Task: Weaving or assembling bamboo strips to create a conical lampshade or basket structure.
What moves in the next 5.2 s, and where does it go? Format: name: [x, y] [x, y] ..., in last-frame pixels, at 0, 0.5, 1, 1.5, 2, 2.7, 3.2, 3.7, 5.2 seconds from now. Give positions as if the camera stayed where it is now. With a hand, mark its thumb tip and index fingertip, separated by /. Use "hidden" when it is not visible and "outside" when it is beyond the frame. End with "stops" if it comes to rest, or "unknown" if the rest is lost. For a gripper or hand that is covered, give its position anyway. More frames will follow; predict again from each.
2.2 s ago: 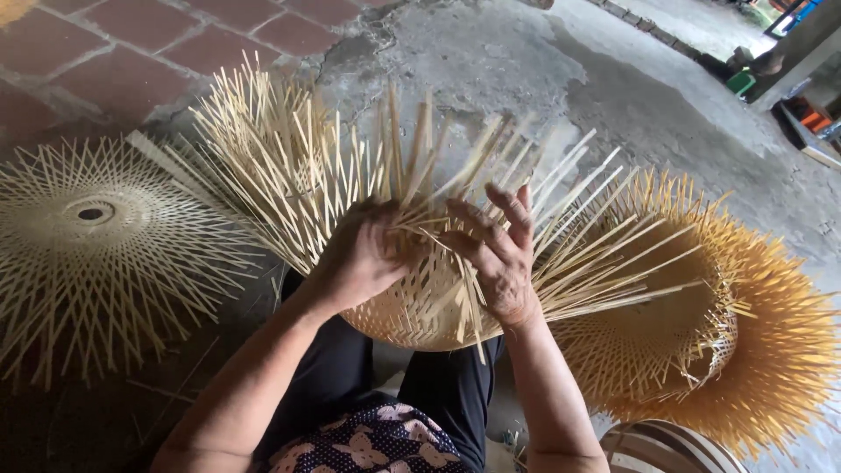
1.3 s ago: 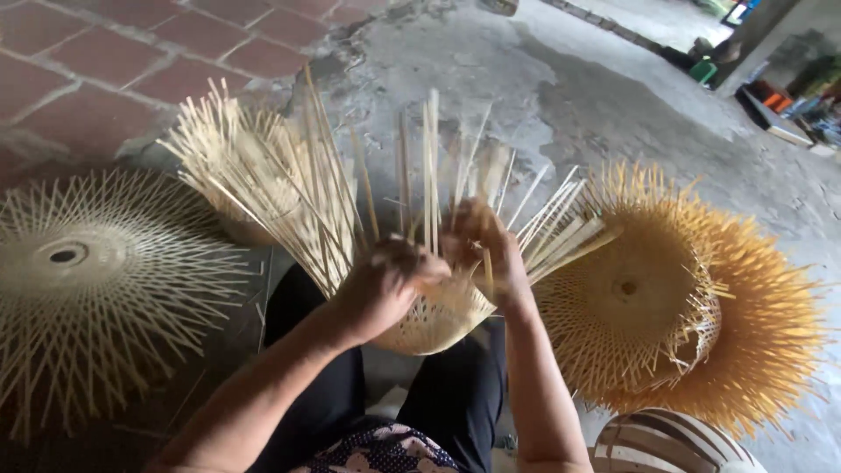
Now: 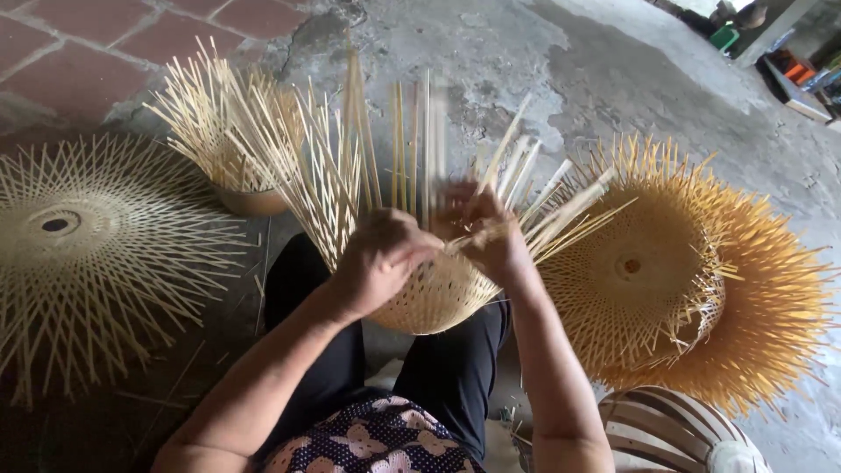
partly woven pale bamboo basket with long loose strips: [431, 269] [417, 269] [407, 270] [414, 268] [415, 267] [424, 271] [421, 258] [420, 265] [431, 276]
left hand: [430, 249]/[429, 246] [425, 247]/[415, 242] [420, 242]/[407, 228] [420, 245]/[407, 233] [409, 244]/[403, 238] [425, 247]/[411, 237] [391, 229]/[369, 198] [396, 255]/[391, 227] [433, 258]/[423, 249]
right hand: [447, 226]/[455, 185] [442, 230]/[438, 222] [428, 241]/[428, 231] [433, 231]/[430, 228] [433, 225]/[429, 208] [446, 232]/[453, 216] [451, 218]/[450, 212] [493, 216]/[494, 214] [457, 231]/[465, 210]

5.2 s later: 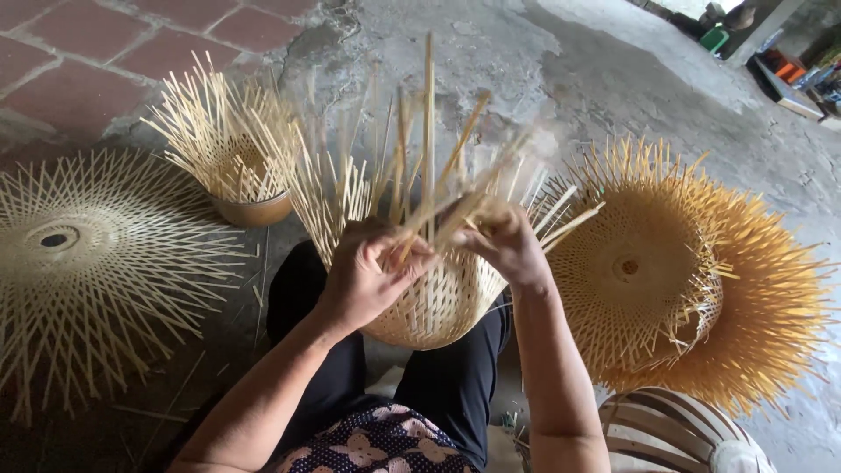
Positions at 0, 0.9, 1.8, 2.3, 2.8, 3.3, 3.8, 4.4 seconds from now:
partly woven pale bamboo basket with long loose strips: [431, 279] [416, 278] [433, 275] [429, 271] [426, 274] [415, 271] [430, 275] [430, 277]
left hand: [432, 261]/[422, 252] [421, 252]/[407, 243] [418, 276]/[415, 288] [420, 272]/[415, 281] [415, 266]/[411, 276] [412, 250]/[403, 235] [439, 241]/[429, 229] [444, 231]/[439, 221]
right hand: [457, 234]/[464, 213] [439, 236]/[445, 232] [422, 238]/[441, 222] [419, 249]/[438, 233] [423, 249]/[437, 234] [447, 215]/[452, 202] [469, 202]/[475, 171] [471, 193]/[475, 178]

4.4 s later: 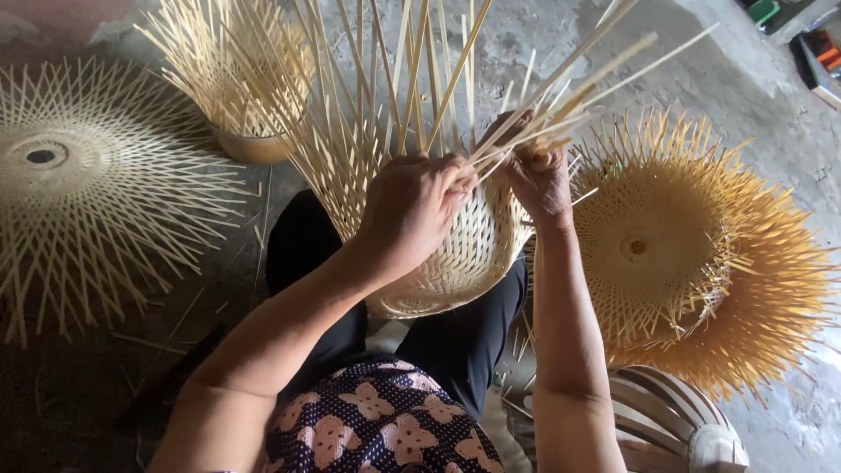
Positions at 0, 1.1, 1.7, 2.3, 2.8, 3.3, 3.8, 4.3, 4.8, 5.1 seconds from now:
partly woven pale bamboo basket with long loose strips: [444, 239] [440, 247] [443, 242] [448, 244] [440, 240] [443, 245] [452, 244] [447, 243] [460, 251] [453, 249]
left hand: [467, 191]/[463, 181] [453, 217]/[442, 205] [438, 223]/[439, 230] [450, 232]/[446, 239] [444, 231]/[430, 218] [446, 204]/[459, 148] [456, 208]/[467, 190] [459, 218]/[460, 192] [456, 213]/[470, 195] [467, 226]/[478, 200]
right hand: [494, 153]/[501, 137] [545, 199]/[505, 178] [454, 194]/[473, 165] [444, 204]/[460, 175] [466, 191]/[478, 172] [461, 200]/[474, 195] [490, 198]/[496, 193] [477, 215]/[486, 201] [522, 219]/[521, 182] [530, 203]/[532, 179]

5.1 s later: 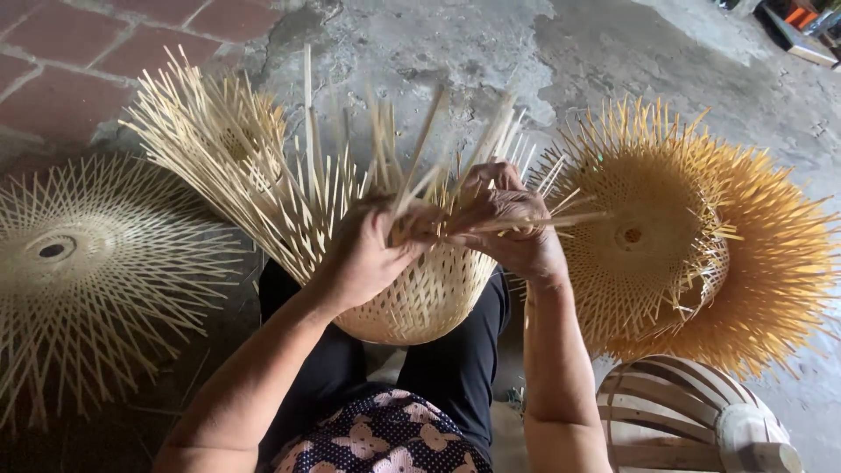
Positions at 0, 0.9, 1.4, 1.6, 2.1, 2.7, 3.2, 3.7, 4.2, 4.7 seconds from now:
partly woven pale bamboo basket with long loose strips: [420, 271] [424, 272] [430, 271] [429, 272] [427, 270] [426, 273] [429, 273] [426, 274] [428, 277] [434, 281]
left hand: [432, 246]/[435, 220] [426, 230]/[435, 180] [427, 215]/[425, 213] [424, 221]/[431, 218] [442, 225]/[443, 225] [446, 246]/[448, 224] [453, 238]/[463, 225] [443, 244]/[450, 189] [447, 244]/[453, 210] [458, 248]/[471, 211]
right hand: [484, 214]/[484, 191] [445, 246]/[450, 237] [455, 229]/[458, 217] [449, 230]/[450, 216] [455, 231]/[466, 209] [458, 253]/[466, 239] [482, 229]/[482, 218] [456, 251]/[465, 236] [470, 248]/[475, 235] [471, 243]/[477, 230]

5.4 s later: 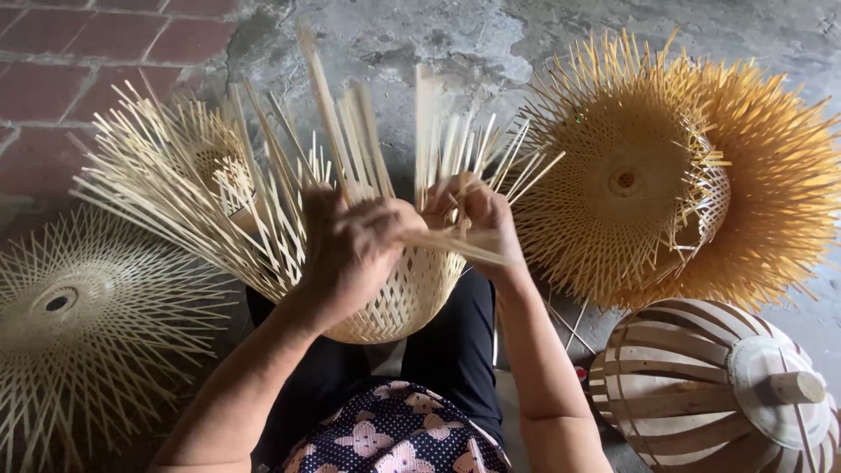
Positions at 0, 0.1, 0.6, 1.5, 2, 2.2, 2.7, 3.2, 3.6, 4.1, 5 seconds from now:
partly woven pale bamboo basket with long loose strips: [405, 273] [405, 276] [405, 275] [409, 279] [408, 279] [402, 280] [375, 270] [354, 270] [412, 286] [406, 275] [408, 277]
left hand: [417, 237]/[419, 232] [415, 241]/[418, 229] [421, 244]/[417, 200] [427, 246]/[424, 223] [427, 250]/[426, 238] [423, 244]/[410, 222] [367, 253]/[372, 249] [339, 247]/[333, 242] [420, 241]/[426, 237] [426, 230]/[430, 228] [422, 231]/[425, 232]
right hand: [429, 234]/[441, 210] [440, 231]/[452, 205] [453, 236]/[456, 222] [432, 226]/[432, 183] [437, 203]/[430, 186] [426, 233]/[430, 222] [399, 248]/[399, 171] [385, 252]/[365, 231] [470, 191]/[446, 184] [441, 210]/[432, 169] [426, 209]/[427, 184]

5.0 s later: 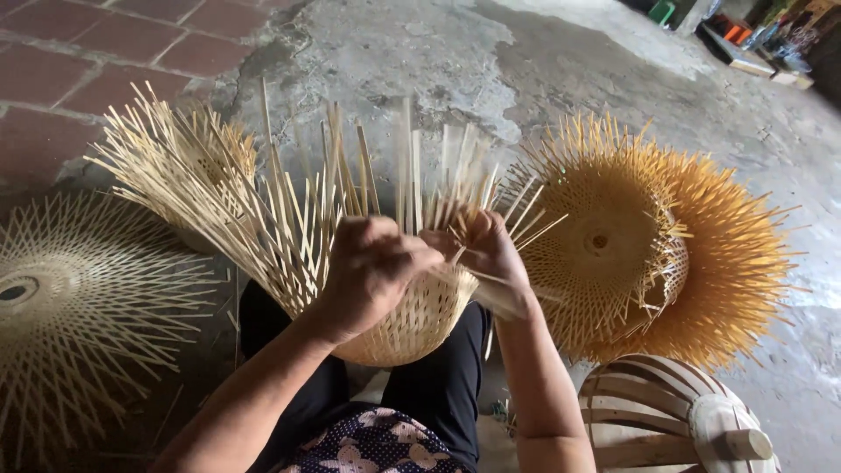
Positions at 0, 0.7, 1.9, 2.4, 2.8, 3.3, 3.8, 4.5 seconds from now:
partly woven pale bamboo basket with long loose strips: [407, 300] [401, 282] [397, 275] [393, 285] [376, 274] [385, 276] [391, 279] [393, 281]
left hand: [429, 258]/[433, 259] [415, 247]/[407, 232] [410, 244]/[407, 234] [404, 251]/[399, 239] [352, 249]/[316, 216] [366, 262]/[344, 247] [386, 274]/[369, 234] [384, 281]/[385, 275]
right hand: [430, 239]/[433, 217] [430, 236]/[435, 234] [452, 200]/[440, 190] [425, 232]/[427, 226] [436, 218]/[431, 220] [458, 211]/[454, 203] [456, 211]/[457, 213] [431, 236]/[437, 225]

